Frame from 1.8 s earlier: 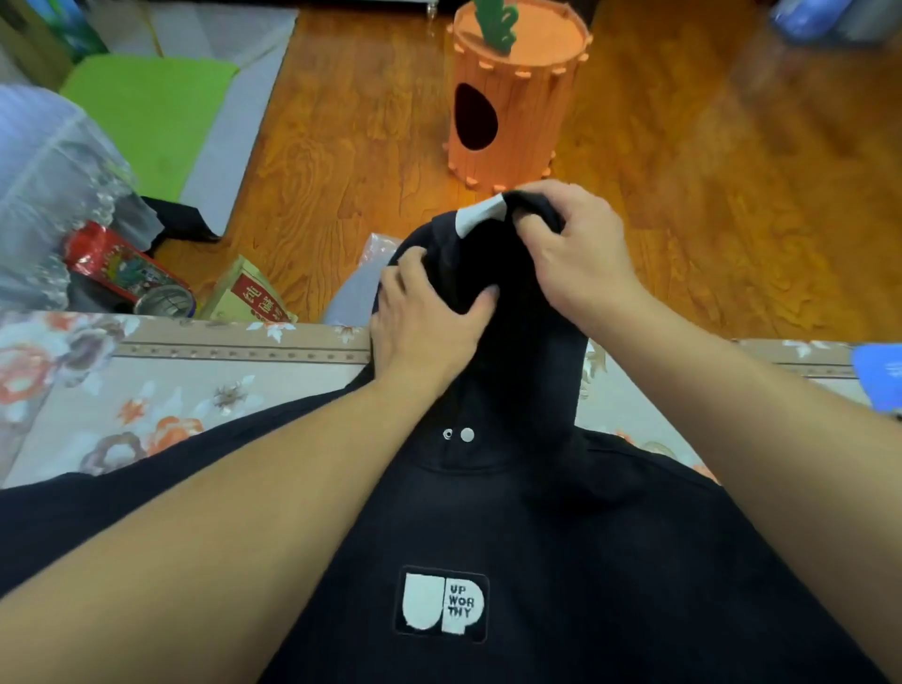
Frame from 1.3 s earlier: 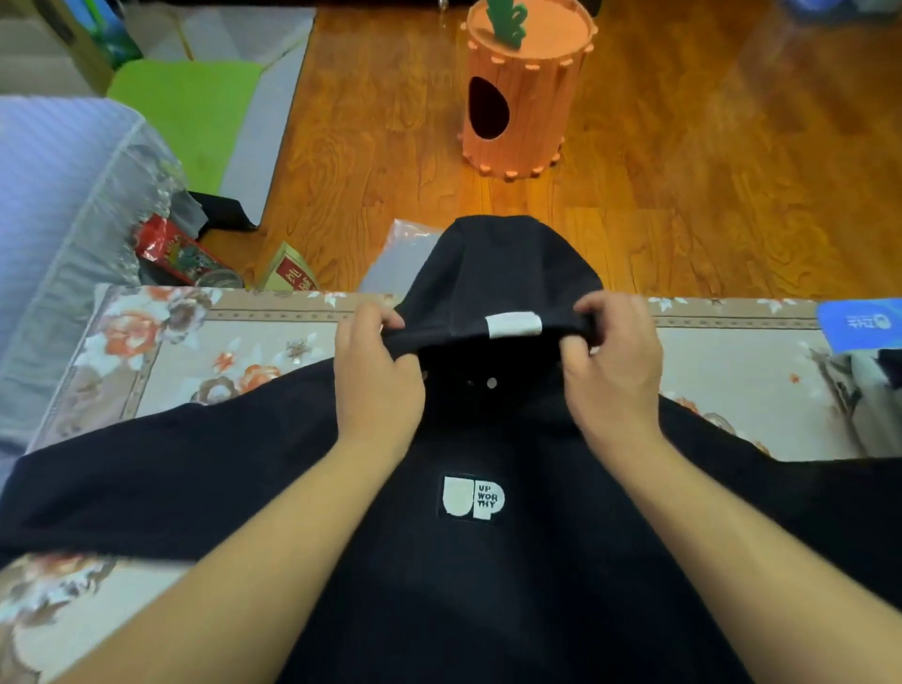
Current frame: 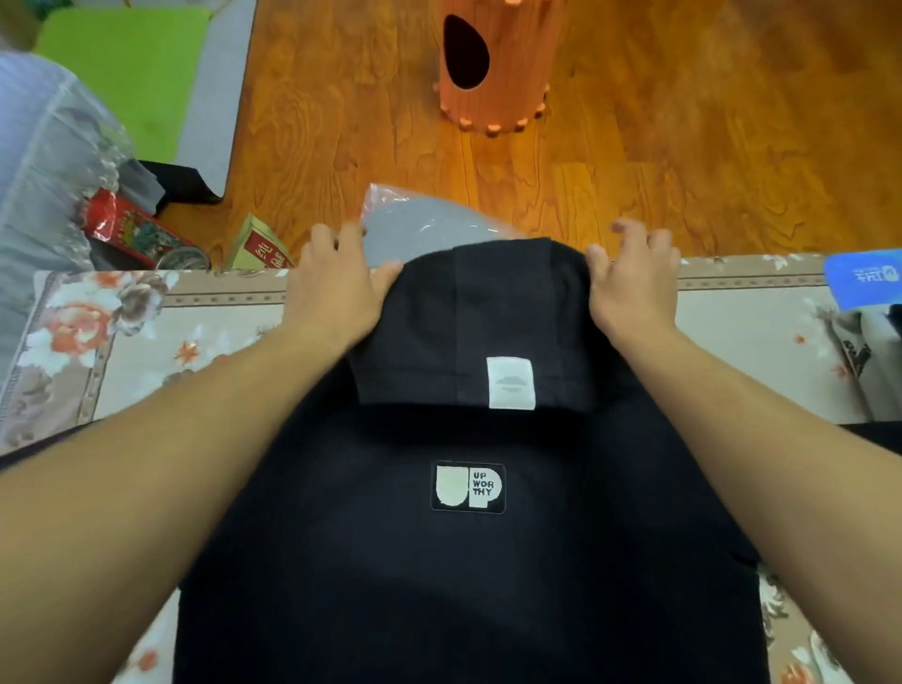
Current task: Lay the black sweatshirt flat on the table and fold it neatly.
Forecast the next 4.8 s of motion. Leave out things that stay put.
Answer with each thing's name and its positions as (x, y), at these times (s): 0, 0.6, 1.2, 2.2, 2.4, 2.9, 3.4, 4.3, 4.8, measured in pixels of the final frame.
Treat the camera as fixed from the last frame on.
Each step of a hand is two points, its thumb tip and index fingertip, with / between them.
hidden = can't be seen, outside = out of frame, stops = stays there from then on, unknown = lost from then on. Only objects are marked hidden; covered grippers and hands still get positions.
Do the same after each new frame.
black hooded sweatshirt: (472, 543) (475, 515) (470, 533) (479, 612) (476, 586) (472, 566) (494, 635) outside outside
left hand: (400, 261)/(364, 239) (421, 313)/(418, 273) (378, 326)/(392, 299) (403, 424)/(385, 409) (371, 392)/(334, 357) (445, 458)/(433, 404) (477, 548)/(446, 488) outside unknown
right hand: (594, 242)/(611, 227) (536, 309)/(567, 250) (581, 337)/(599, 318) (557, 418)/(574, 412) (570, 399)/(583, 380) (500, 431)/(520, 381) (569, 505)/(578, 436) outside outside

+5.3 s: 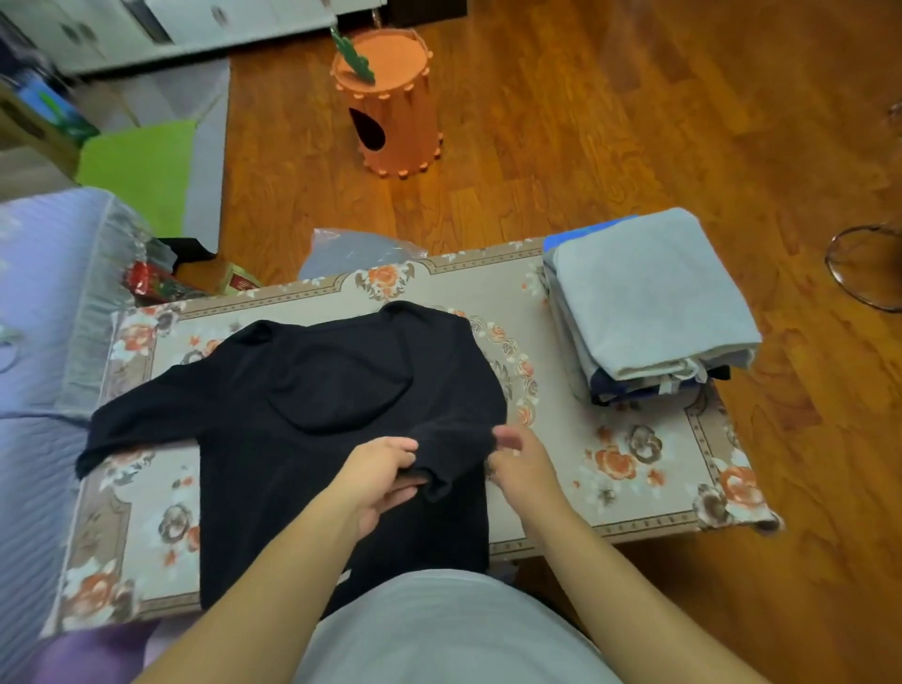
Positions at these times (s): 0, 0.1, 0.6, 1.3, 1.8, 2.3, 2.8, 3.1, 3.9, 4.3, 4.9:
black hooded sweatshirt: (335, 430) (338, 432) (325, 441) (308, 441) (323, 444) (329, 438) (358, 438) (341, 433) (240, 406) (224, 441) (279, 439)
left hand: (407, 461)/(422, 445) (415, 463)/(425, 446) (412, 411)/(395, 370) (234, 369)/(241, 349) (251, 404)/(251, 412) (253, 401)/(251, 411) (331, 402)/(327, 376) (316, 402)/(316, 377) (77, 456)/(78, 455) outside/(14, 459) (104, 433)/(103, 454)
right hand: (491, 454)/(487, 430) (480, 451)/(491, 448) (452, 421)/(449, 393) (418, 435)/(414, 418) (409, 395)/(415, 368) (454, 338)/(456, 324) (411, 378)/(425, 353) (359, 376)/(380, 355) (207, 441)/(198, 411) (208, 440)/(202, 411) (219, 427)/(219, 403)

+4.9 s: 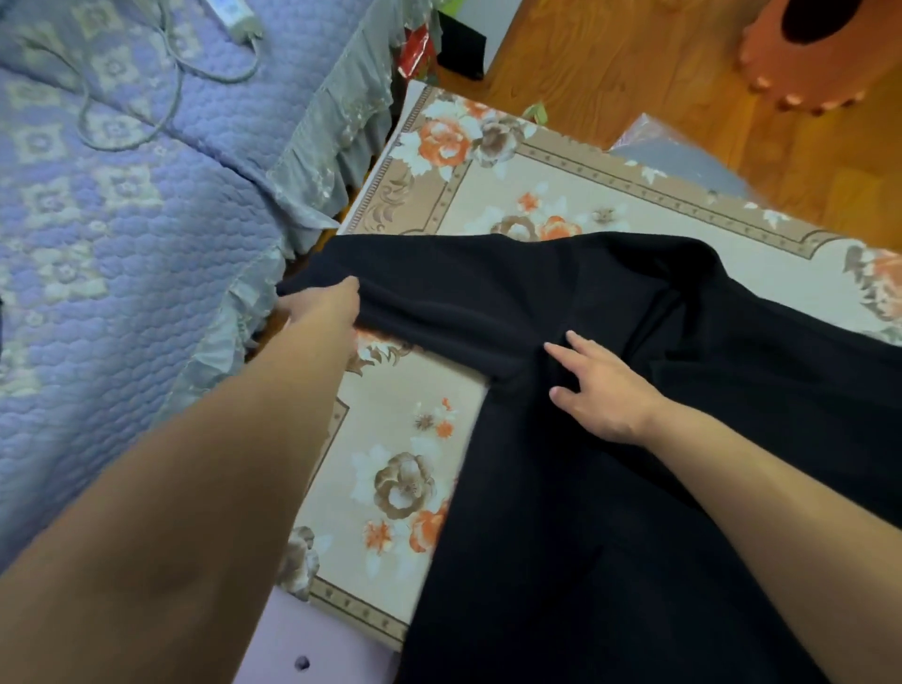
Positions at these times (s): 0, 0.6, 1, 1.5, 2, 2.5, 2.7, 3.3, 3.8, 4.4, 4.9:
black hooded sweatshirt: (662, 487) (679, 498) (793, 559) (763, 555) (765, 553) (737, 553) (737, 554) (708, 571) (632, 541) (833, 619) (833, 597)
left hand: (358, 277)/(327, 299) (318, 247)/(293, 215) (775, 490)/(796, 494) (551, 422)/(573, 349) (696, 446)/(724, 393) (717, 457)/(714, 402) (518, 564)/(481, 505) (443, 648)/(431, 657) (446, 635)/(424, 617) outside (794, 554)/(786, 484)
right hand: (549, 388)/(549, 339) (557, 367)/(564, 325) outside outside (896, 482)/outside (826, 470)/(862, 429) (846, 500)/(880, 450) (697, 503)/(712, 454) (534, 337)/(586, 314) (836, 473)/(828, 425) (786, 427)/(789, 396)

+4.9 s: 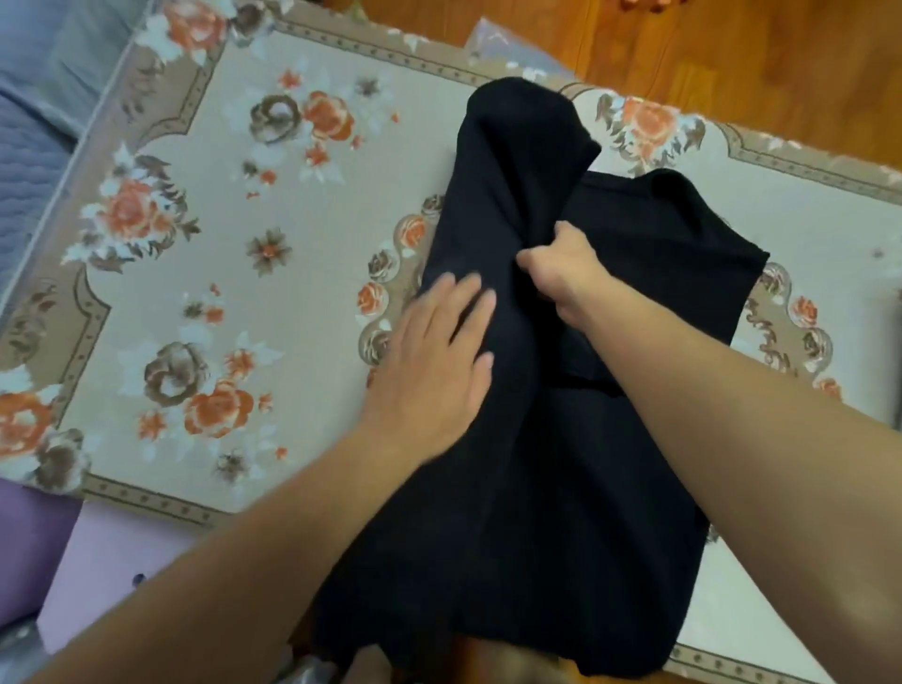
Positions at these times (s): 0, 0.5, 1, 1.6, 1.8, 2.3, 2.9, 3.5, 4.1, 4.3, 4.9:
black hooded sweatshirt: (550, 395) (565, 376) (540, 421) (538, 408) (543, 407) (570, 421) (559, 407) (497, 379) (491, 403) stops
left hand: (488, 351)/(484, 292) (522, 318)/(514, 262) (500, 330)/(507, 269) (406, 582)/(425, 518) (456, 533)/(463, 492) (602, 382)/(612, 323) (610, 317)/(602, 305) (593, 181)/(567, 178) (545, 339)/(520, 309) (566, 315)/(527, 346) (525, 309)/(505, 296)
right hand: (515, 255)/(533, 234) (509, 178)/(519, 145) (509, 335)/(516, 283) (513, 539)/(535, 482) (629, 537)/(641, 495) (735, 436)/(729, 432) (662, 381)/(693, 301) (530, 420)/(597, 348) (477, 559)/(520, 485) (463, 557)/(501, 483) (510, 589)/(512, 543)

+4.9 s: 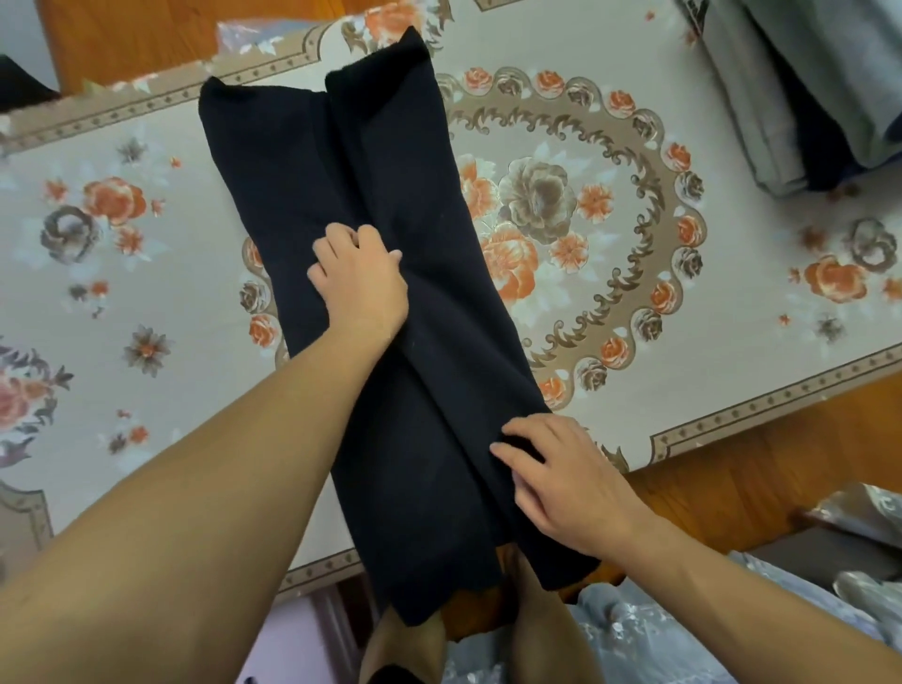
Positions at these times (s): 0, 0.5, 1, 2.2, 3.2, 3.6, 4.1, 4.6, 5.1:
black hooded sweatshirt: (409, 338) (403, 333) (394, 319) (400, 334) (391, 309) (398, 320) (376, 304) (378, 285) (383, 269)
left hand: (388, 250)/(367, 251) (383, 250)/(363, 257) (383, 253)/(364, 256) (366, 286)/(360, 237) (366, 597)/(415, 536) (376, 600)/(436, 539) (262, 267)/(296, 265) (251, 253)/(252, 241) (255, 226)/(222, 196)
right hand: (515, 475)/(498, 440) (448, 513)/(432, 454) (559, 481)/(531, 490) (330, 175)/(330, 137) (583, 533)/(526, 488) (564, 491)/(498, 485) (438, 213)/(434, 201) (464, 164)/(461, 183) (445, 142)/(465, 114)

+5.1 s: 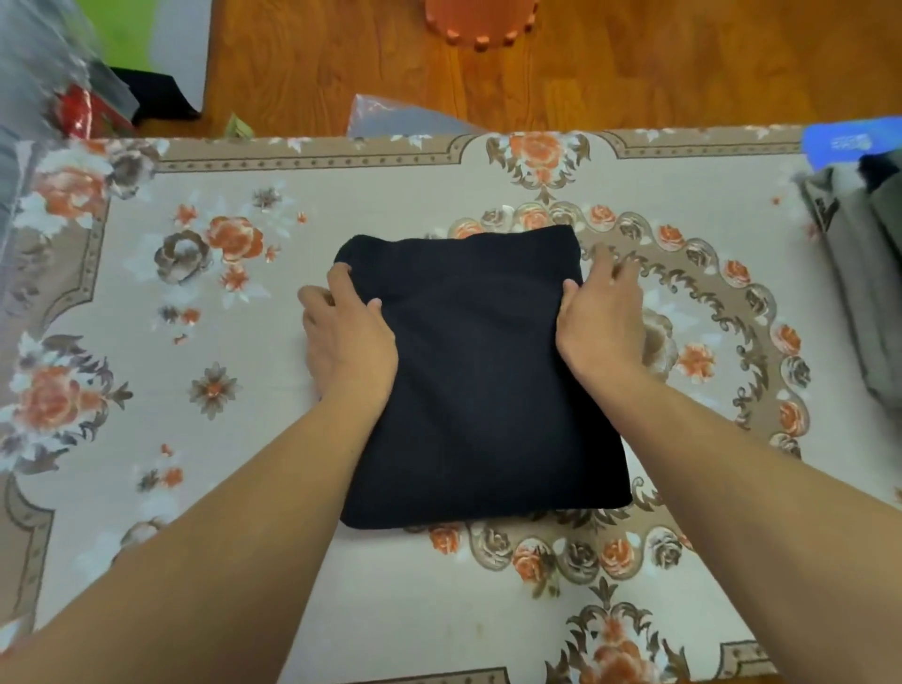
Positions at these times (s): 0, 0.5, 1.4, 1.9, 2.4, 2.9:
black hooded sweatshirt: (476, 378) (471, 376) outside outside outside outside
left hand: (367, 304)/(345, 269) (377, 318)/(329, 288) outside outside outside outside
right hand: (573, 277)/(596, 254) (541, 322)/(565, 283) outside outside outside outside

